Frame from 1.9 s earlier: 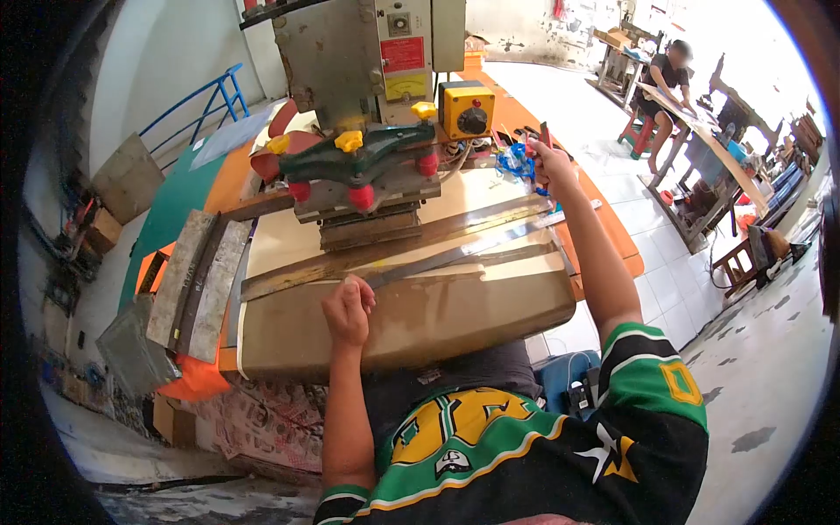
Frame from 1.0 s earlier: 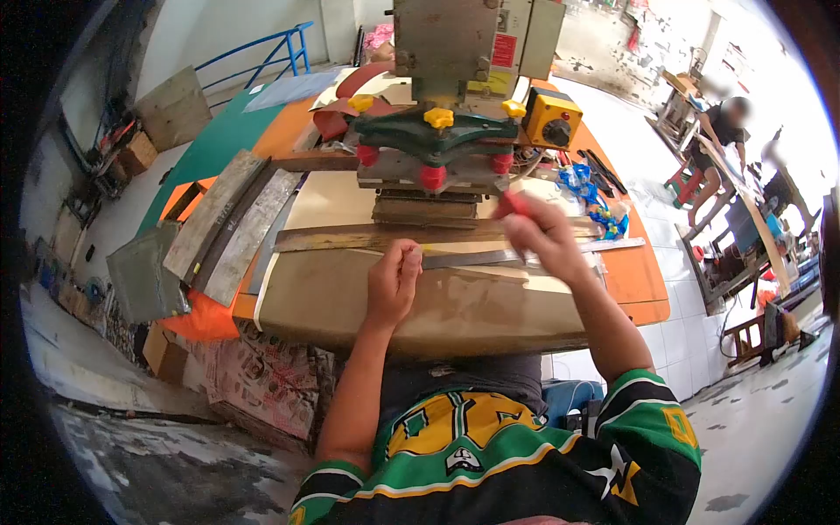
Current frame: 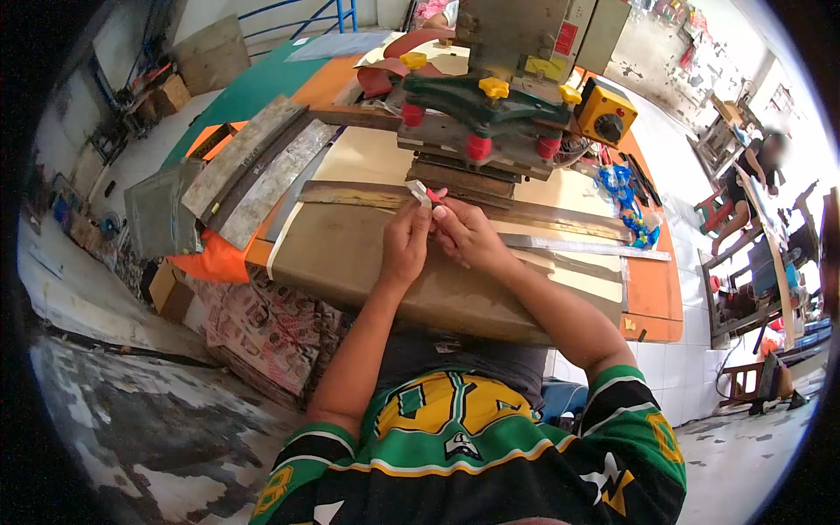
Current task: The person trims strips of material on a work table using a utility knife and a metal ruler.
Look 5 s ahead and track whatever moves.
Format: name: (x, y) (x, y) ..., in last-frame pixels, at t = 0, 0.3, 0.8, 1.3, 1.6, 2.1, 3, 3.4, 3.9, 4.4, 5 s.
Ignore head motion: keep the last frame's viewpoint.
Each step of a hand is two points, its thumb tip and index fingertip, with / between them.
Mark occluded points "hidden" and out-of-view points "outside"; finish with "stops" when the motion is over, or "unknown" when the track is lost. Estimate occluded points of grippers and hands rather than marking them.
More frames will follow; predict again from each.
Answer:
red utility knife: (434, 209) (427, 220) (428, 228) (441, 228) (440, 231) (445, 232) (444, 237) (445, 241) (442, 236) (435, 235) (431, 233)
left hand: (426, 205)/(440, 195) (410, 200)/(436, 197) (411, 201)/(435, 216) (436, 214)/(448, 235) (432, 210)/(447, 236) (439, 218)/(447, 246) (440, 218)/(449, 249) (443, 219)/(449, 250) (442, 219)/(441, 250) (437, 218)/(432, 251) (438, 214)/(430, 246)
right hand: (439, 204)/(433, 225) (438, 206)/(429, 235) (464, 183)/(462, 217) (469, 184)/(466, 218) (464, 189)/(467, 219) (464, 192)/(470, 219) (467, 193)/(472, 225) (467, 193)/(474, 228) (468, 193)/(475, 232) (468, 196)/(475, 237) (467, 202)/(475, 233)

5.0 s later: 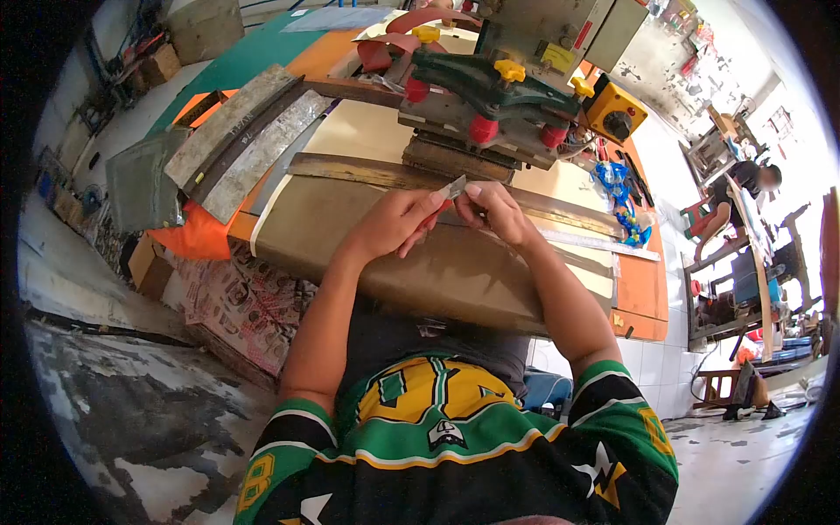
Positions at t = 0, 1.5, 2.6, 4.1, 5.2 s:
red utility knife: (430, 214) (413, 233) (379, 211) (446, 210) (455, 228)
left hand: (439, 194)/(427, 228) (419, 205)/(409, 248) (361, 179)/(384, 211) (458, 211)/(455, 211) (474, 245)/(469, 220)
right hand: (470, 184)/(475, 218) (451, 198)/(464, 236) (738, 183)/(717, 195) (457, 209)/(473, 206) (460, 217)/(467, 224)

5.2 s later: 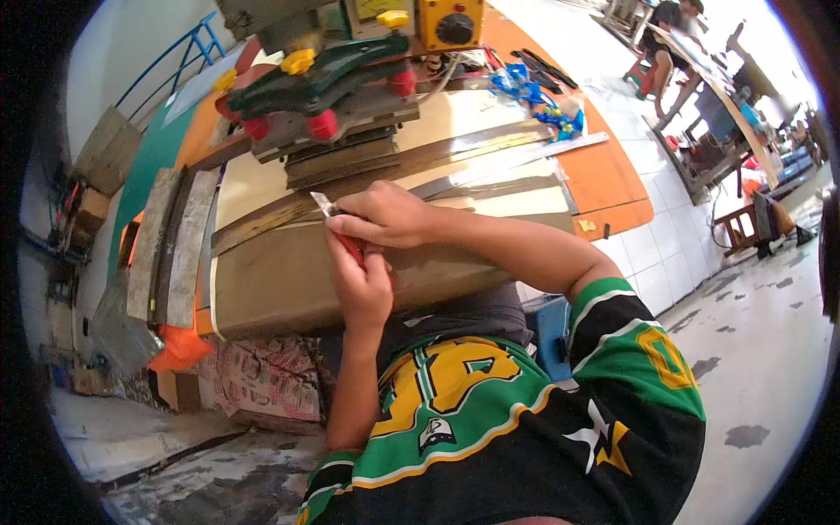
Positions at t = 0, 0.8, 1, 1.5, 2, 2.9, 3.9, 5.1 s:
red utility knife: (343, 235) (391, 191) (436, 185) (466, 172) (522, 145) (502, 101) (480, 134) (481, 134)
thin silver steel ruler: (486, 168) (486, 168) (486, 168) (462, 177) (511, 148) (482, 101) (502, 100) (502, 100)
long rusty brown metal strip: (381, 175) (381, 175) (381, 175) (381, 175) (381, 175) (381, 175) (381, 175) (368, 187)
left hand: (371, 239)/(355, 218) (360, 276)/(348, 243) (362, 275)/(351, 245) (359, 273)/(351, 243) (357, 272)/(351, 242) (357, 271)/(352, 241) (364, 265)/(354, 236) (338, 270)/(319, 242)
right hand: (335, 225)/(355, 222) (387, 211)/(378, 190) (440, 195)/(428, 181) (466, 177)/(461, 168) (523, 145)/(519, 141) (502, 107)/(501, 102) (480, 170)/(487, 141) (484, 168)/(487, 138)

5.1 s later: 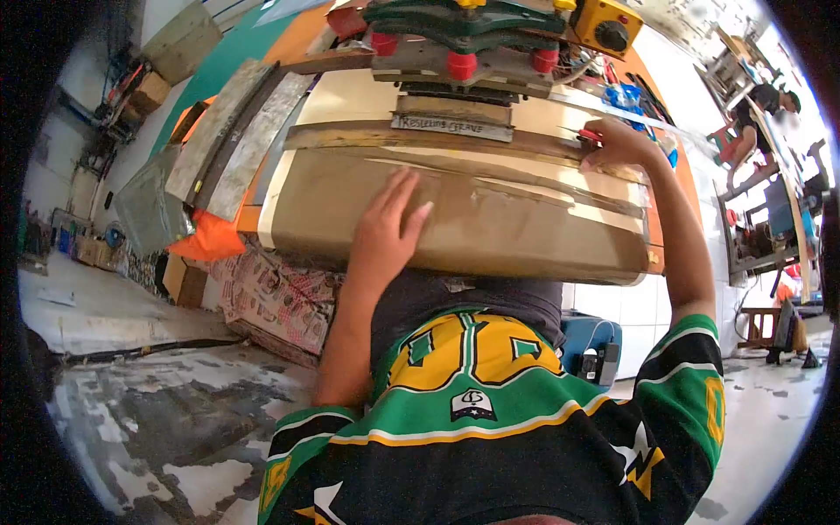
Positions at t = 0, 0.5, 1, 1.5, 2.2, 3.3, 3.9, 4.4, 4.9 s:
red utility knife: (591, 136) (591, 138) (603, 159) (623, 196) (594, 234) (619, 236) (668, 245) (657, 215) (472, 148)
long rusty brown metal strip: (459, 144) (457, 139) (454, 152) (444, 164) (450, 197) (480, 206) (519, 221) (514, 216) (514, 216)
left hand: (428, 209)/(415, 175) (403, 212)/(388, 178) (399, 210)/(388, 177) (390, 201)/(381, 175) (407, 214)/(388, 177) unknown
right hand: (585, 168)/(593, 142) (573, 156)/(595, 148) (596, 193)/(586, 182) (614, 229)/(608, 193) (581, 261)/(578, 209) (605, 250)/(607, 219) (661, 254)/(671, 259) (648, 227)/(658, 224) (479, 165)/(480, 143)

